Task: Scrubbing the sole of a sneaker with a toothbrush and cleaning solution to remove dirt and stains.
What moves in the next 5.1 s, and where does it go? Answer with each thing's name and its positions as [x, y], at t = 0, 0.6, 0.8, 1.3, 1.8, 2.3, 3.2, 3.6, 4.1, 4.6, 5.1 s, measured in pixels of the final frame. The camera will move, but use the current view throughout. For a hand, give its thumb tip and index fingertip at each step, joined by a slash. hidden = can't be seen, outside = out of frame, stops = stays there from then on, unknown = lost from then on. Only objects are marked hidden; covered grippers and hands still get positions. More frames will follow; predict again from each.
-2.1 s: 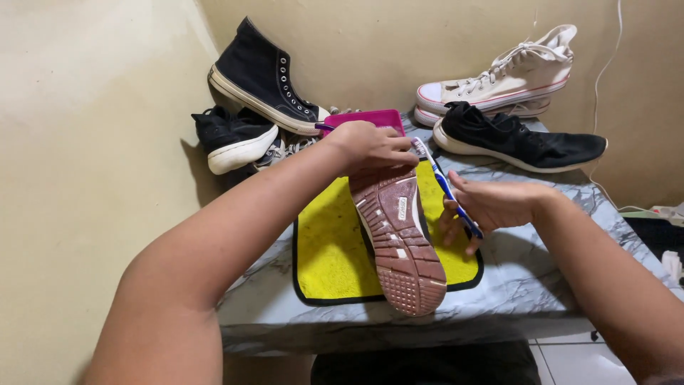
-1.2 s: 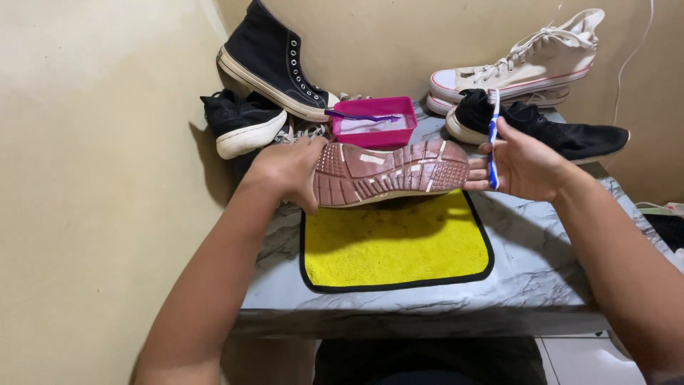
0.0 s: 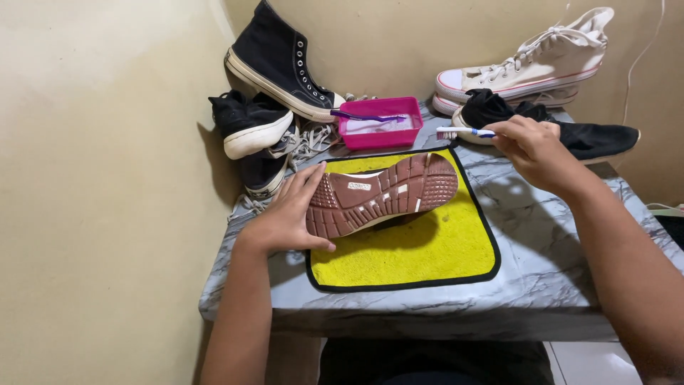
brown-soled sneaker: [378, 194] [381, 210] [378, 212] [375, 214] stops
blue and white toothbrush: [483, 134] [500, 155] [509, 125] [520, 106] [548, 105] [466, 142] [465, 140] [486, 121] [467, 142] [469, 145] [488, 123]
left hand: [336, 252]/[324, 164] [335, 260]/[336, 185] [338, 270]/[335, 184] [316, 198]/[339, 188] [326, 192]/[338, 188] [329, 189]/[341, 181] [332, 190]/[346, 184] stops
right hand: [498, 141]/[485, 132] [502, 138]/[501, 153] [521, 120]/[497, 134] [527, 130]/[497, 112] [553, 93]/[533, 111] [458, 124]/[455, 131] [460, 117]/[458, 127] [486, 96]/[481, 102] [464, 120]/[464, 127] [465, 121]/[462, 130] [497, 94]/[484, 106]

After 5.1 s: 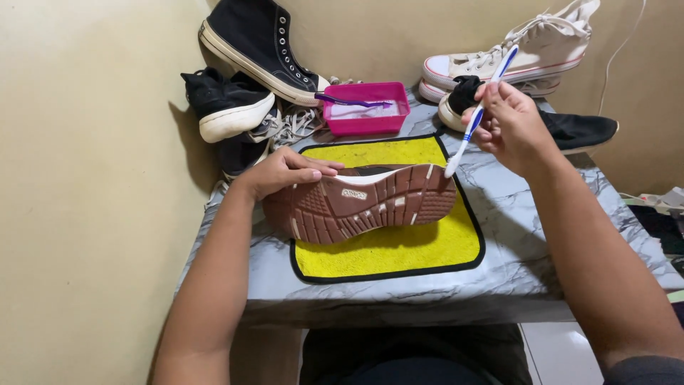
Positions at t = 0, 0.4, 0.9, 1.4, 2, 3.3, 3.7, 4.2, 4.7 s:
blue and white toothbrush: [481, 110] [486, 110] [462, 131] [465, 115] [469, 73] [388, 113] [411, 92] [417, 120] [437, 94]
right hand: [491, 80]/[477, 93] [496, 82]/[483, 92] [467, 102]/[456, 114] [472, 87]/[461, 99] [480, 58]/[470, 64] [389, 115]/[381, 111] [418, 84]/[413, 85] [432, 130]/[414, 127] [440, 100]/[435, 93]

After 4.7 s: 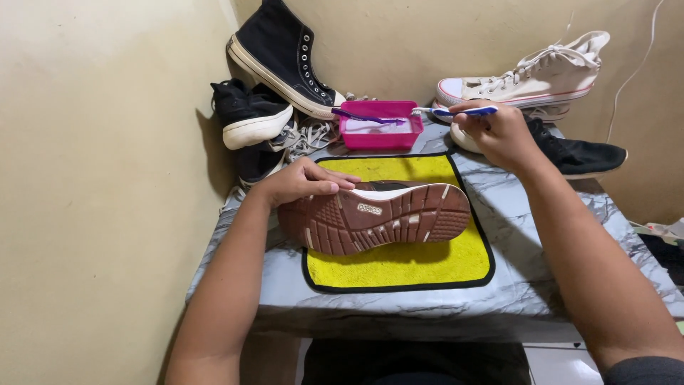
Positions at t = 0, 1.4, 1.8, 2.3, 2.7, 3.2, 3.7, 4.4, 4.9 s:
blue and white toothbrush: [453, 113] [494, 136] [488, 138] [476, 156] [479, 134] [448, 161] [467, 144] [431, 159] [435, 132]
right hand: [456, 119]/[451, 112] [498, 116]/[492, 108] [493, 118]/[486, 112] [476, 139]/[471, 129] [490, 117]/[485, 105] [448, 148]/[444, 133] [471, 127]/[468, 115] [428, 150]/[424, 137] [434, 123]/[431, 110]

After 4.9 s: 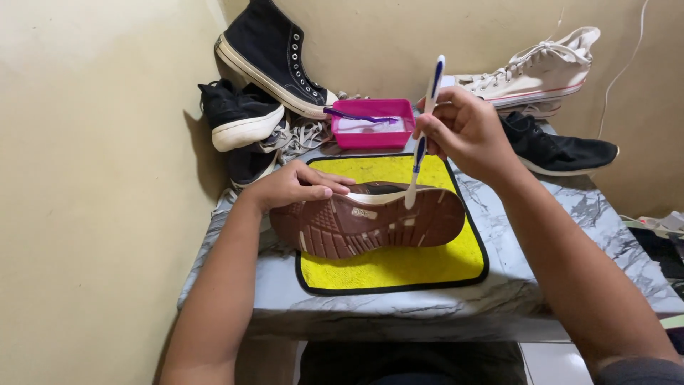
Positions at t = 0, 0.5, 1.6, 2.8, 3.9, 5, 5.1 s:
blue and white toothbrush: [424, 130] [412, 154] [425, 143] [419, 165] [475, 145] [487, 127] [493, 126]
right hand: [423, 122]/[420, 108] [410, 143]/[407, 126] [425, 133]/[421, 115] [414, 156]/[412, 142] [474, 127]/[471, 120] [494, 108]/[487, 104] [502, 105]/[494, 101]

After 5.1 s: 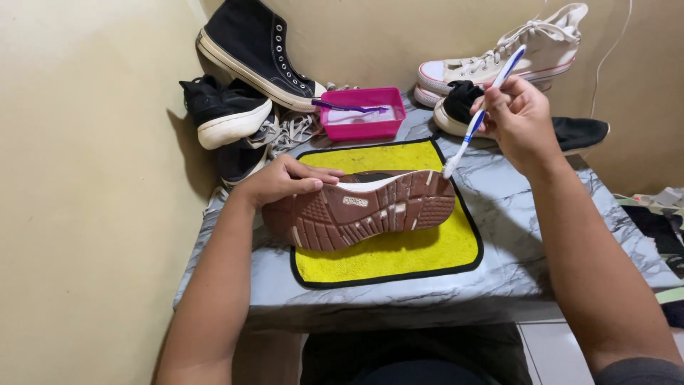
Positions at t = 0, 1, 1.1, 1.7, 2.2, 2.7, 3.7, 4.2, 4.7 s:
blue and white toothbrush: [483, 111] [467, 133] [448, 161] [447, 156] [454, 144] [454, 140] [470, 117] [470, 118] [444, 142]
right hand: [492, 89]/[484, 86] [467, 123]/[466, 116] [444, 149]/[440, 139] [446, 143]/[441, 134] [452, 128]/[450, 120] [454, 123]/[453, 114] [477, 98]/[476, 92] [473, 98]/[473, 94] [444, 120]/[440, 116]

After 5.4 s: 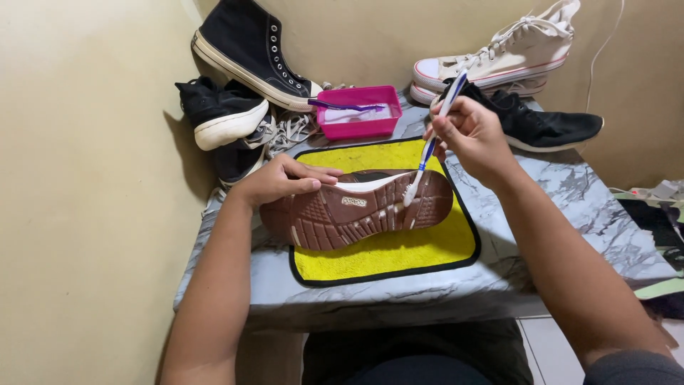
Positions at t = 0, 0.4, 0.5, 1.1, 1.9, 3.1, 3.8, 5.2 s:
blue and white toothbrush: [435, 137] [431, 141] [442, 127] [432, 138] [421, 147] [481, 140] [455, 169] [471, 154]
right hand: [435, 118]/[435, 110] [431, 123]/[432, 113] [447, 110]/[447, 100] [433, 123]/[436, 113] [416, 135]/[419, 123] [483, 123]/[478, 119] [454, 156]/[449, 149] [472, 147]/[477, 136]

